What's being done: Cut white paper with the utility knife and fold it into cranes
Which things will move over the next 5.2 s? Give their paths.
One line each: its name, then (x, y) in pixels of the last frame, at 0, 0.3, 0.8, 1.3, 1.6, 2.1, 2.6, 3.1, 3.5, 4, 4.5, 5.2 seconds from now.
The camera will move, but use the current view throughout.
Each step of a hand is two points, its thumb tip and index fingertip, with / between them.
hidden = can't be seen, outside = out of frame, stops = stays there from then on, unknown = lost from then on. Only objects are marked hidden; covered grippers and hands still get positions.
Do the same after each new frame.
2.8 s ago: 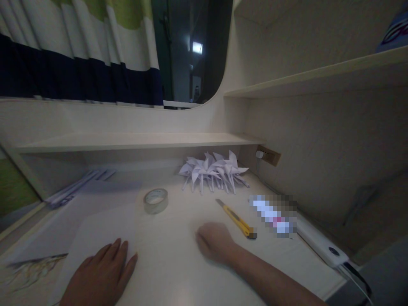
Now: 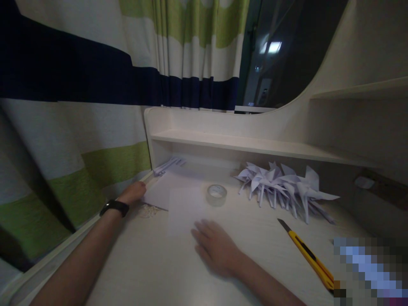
white paper sheet: (188, 212) (188, 212) (188, 212) (189, 213) (191, 224) (220, 251) (237, 264) (251, 250) (246, 256) (249, 257) (245, 252) (238, 249)
left hand: (144, 185)/(144, 192) (146, 186)/(148, 185) (149, 200)/(146, 197) (133, 203)/(135, 206) (175, 225)/(175, 224) (235, 303)/(234, 279) outside/(246, 296) (228, 225)/(223, 219) (219, 221)/(216, 223) (215, 224)/(214, 222) (215, 218)/(211, 220) (221, 219)/(221, 226)
right hand: (199, 248)/(192, 231) (199, 248)/(192, 232) (199, 248)/(192, 232) (199, 249)/(195, 233) (209, 251)/(210, 254) (232, 248)/(242, 232) (246, 256)/(249, 232) (263, 235)/(263, 232) (260, 249)/(256, 230) (267, 250)/(257, 226) (261, 256)/(250, 232) (256, 252)/(244, 234)

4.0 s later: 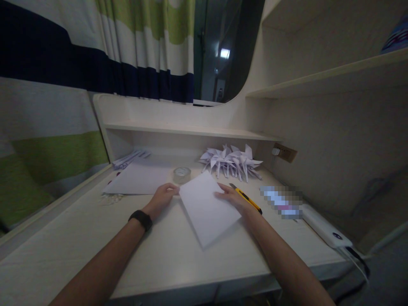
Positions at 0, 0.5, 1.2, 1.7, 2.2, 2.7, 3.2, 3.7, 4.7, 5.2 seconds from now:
white paper sheet: (207, 207) (204, 206) (199, 205) (197, 215) (204, 213) (206, 216) (208, 209) (207, 205) (206, 199) (205, 202)
left hand: (180, 191)/(180, 192) (180, 187)/(177, 190) (184, 184)/(186, 192) (194, 195)/(191, 201) (196, 197)/(196, 193) (197, 198)/(201, 190) (198, 198)/(201, 190) (197, 197)/(201, 188) (199, 186)/(197, 180) (196, 188)/(194, 196)
right hand: (216, 195)/(211, 185) (213, 201)/(208, 191) (211, 201)/(202, 192) (204, 199)/(203, 187) (202, 191)/(205, 183) (205, 187)/(207, 187) (208, 177)/(211, 181) (209, 169)/(211, 172) (202, 161)/(204, 163) (189, 168)/(191, 170)

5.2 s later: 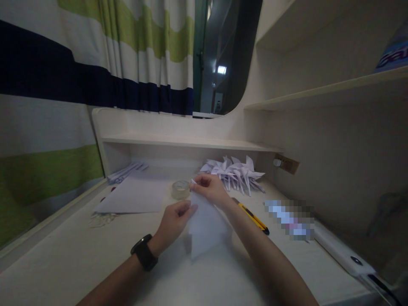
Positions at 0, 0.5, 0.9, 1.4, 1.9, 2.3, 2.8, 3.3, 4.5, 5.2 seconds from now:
white paper sheet: (207, 223) (203, 218) (202, 220) (206, 219) (201, 239) (196, 245) (198, 238) (199, 233) (205, 234) (205, 237)
left hand: (197, 207)/(195, 215) (196, 207)/(196, 209) (196, 203)/(197, 205) (199, 200)/(199, 206) (192, 211)/(190, 225) (190, 215)/(188, 229) (190, 212)/(191, 221) (191, 208)/(190, 218) (195, 211)/(194, 222) (196, 214)/(194, 227)
right hand: (189, 186)/(191, 187) (190, 184)/(191, 187) (192, 180)/(192, 182) (194, 176)/(196, 181) (193, 195)/(194, 199) (193, 197)/(194, 201) (192, 196)/(198, 203) (192, 201)/(195, 207) (193, 195)/(194, 200) (195, 193)/(195, 198)

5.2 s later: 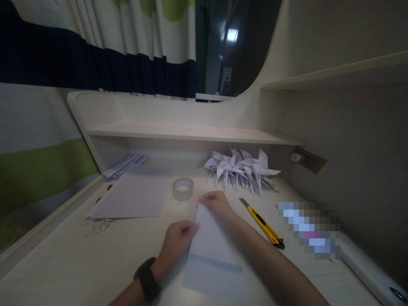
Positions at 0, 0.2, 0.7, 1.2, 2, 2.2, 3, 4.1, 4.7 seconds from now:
white paper sheet: (210, 253) (210, 253) (211, 251) (209, 247) (208, 243) (209, 251) (193, 255) (195, 263) (196, 259)
left hand: (199, 224)/(197, 238) (200, 225)/(196, 239) (198, 223)/(196, 237) (194, 219)/(196, 225) (190, 214)/(194, 220) (187, 207)/(187, 216) (176, 202)/(178, 209) (180, 205)/(181, 212) (184, 207)/(182, 220)
right hand: (198, 199)/(199, 204) (198, 199)/(199, 204) (197, 200)/(204, 211) (194, 205)/(202, 213) (194, 208)/(199, 215) (192, 217)/(197, 223) (184, 222)/(195, 231) (186, 227)/(197, 232) (192, 231)/(201, 238)

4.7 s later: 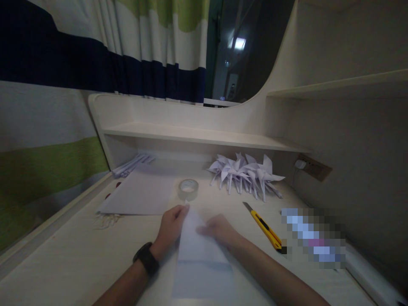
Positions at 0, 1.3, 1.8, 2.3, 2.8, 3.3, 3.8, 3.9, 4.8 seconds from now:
white paper sheet: (200, 258) (197, 260) (193, 261) (184, 244) (205, 264) (227, 272) (226, 276) stops
left hand: (190, 207)/(187, 220) (187, 206)/(180, 219) (187, 205)/(181, 218) (174, 196)/(172, 205) (193, 209)/(189, 222) (199, 233)/(199, 236) (202, 251)/(201, 259) (201, 252)/(201, 259) (199, 252)/(197, 259)
right hand: (197, 231)/(205, 239) (197, 231)/(204, 242) (202, 242)/(215, 256) (220, 262)/(228, 279) (203, 228)/(210, 236) (215, 248)/(215, 247) (212, 251)/(208, 249) (214, 251)/(210, 250) (224, 238)/(220, 236)

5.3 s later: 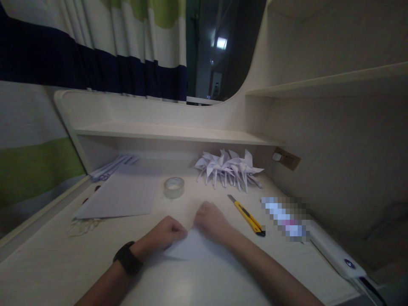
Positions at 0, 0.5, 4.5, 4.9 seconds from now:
white paper sheet: (203, 250) (201, 248) (191, 253) (196, 236)
left hand: (185, 235)/(173, 241) (180, 238)/(171, 244) (171, 284)/(183, 261) (178, 244)/(185, 235)
right hand: (194, 227)/(197, 227) (196, 222)/(195, 224) (187, 217)/(188, 218) (193, 200)/(193, 199)

